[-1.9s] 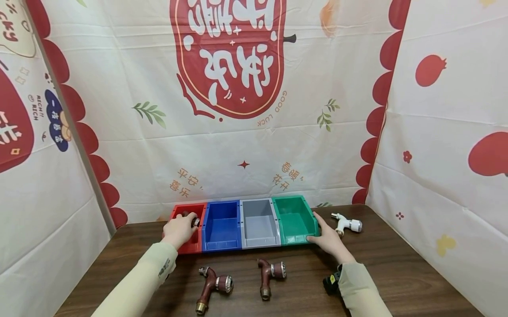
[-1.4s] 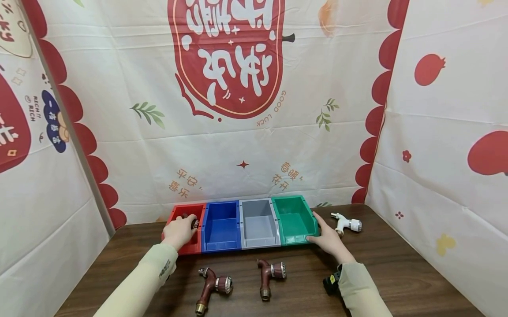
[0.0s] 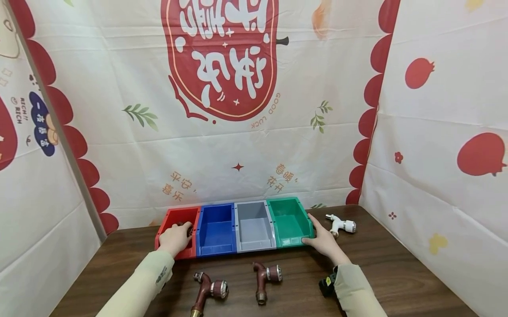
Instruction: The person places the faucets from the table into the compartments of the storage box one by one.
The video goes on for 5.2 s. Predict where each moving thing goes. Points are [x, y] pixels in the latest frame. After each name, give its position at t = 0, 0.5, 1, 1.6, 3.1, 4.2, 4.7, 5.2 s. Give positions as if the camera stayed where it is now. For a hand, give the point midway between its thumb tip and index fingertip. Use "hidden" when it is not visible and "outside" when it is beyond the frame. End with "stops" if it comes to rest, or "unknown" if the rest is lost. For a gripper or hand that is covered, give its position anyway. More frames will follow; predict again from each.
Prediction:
reddish-brown faucet: [185, 228] [185, 229] [186, 231] [186, 232] [186, 233] [177, 236] stops
left hand: [200, 231] [200, 232] [200, 232] [200, 232] [200, 233] [216, 257] [230, 285] [232, 289]

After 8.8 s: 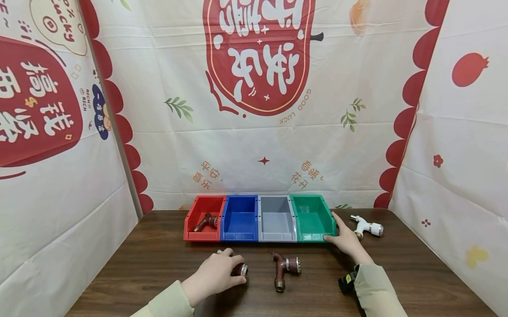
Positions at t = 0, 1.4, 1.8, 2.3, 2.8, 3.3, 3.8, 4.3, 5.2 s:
reddish-brown faucet: [231, 269] [233, 262] [235, 258] [235, 254] [236, 249] [237, 244] [237, 240] [237, 236] [238, 230]
left hand: [253, 272] [255, 266] [258, 262] [258, 258] [260, 253] [260, 248] [260, 243] [259, 240] [259, 233]

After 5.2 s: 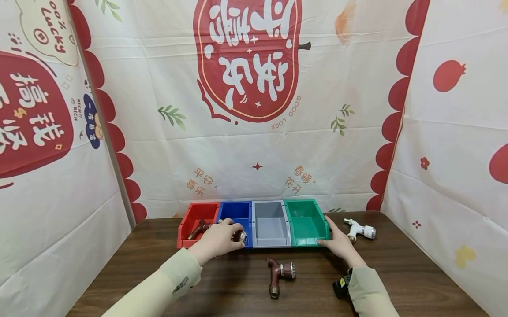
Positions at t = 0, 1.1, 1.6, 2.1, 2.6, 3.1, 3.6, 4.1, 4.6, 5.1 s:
reddish-brown faucet: [231, 236] [234, 230] [234, 227] [233, 225] [233, 224] [234, 224] [235, 223] stops
left hand: [252, 238] [255, 232] [255, 229] [253, 227] [252, 226] stops

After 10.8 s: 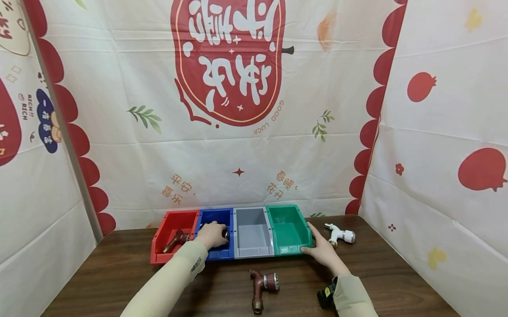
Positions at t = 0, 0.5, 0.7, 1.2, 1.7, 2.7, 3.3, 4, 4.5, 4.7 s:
left hand: [235, 234] [235, 235] [235, 236] [235, 236] [235, 235] [198, 223] [175, 244] [179, 245] [176, 245] [174, 247]
right hand: [313, 235] [313, 235] [313, 235] [313, 235] [313, 235] [313, 237] [316, 236] [283, 258] [262, 295] [262, 297]

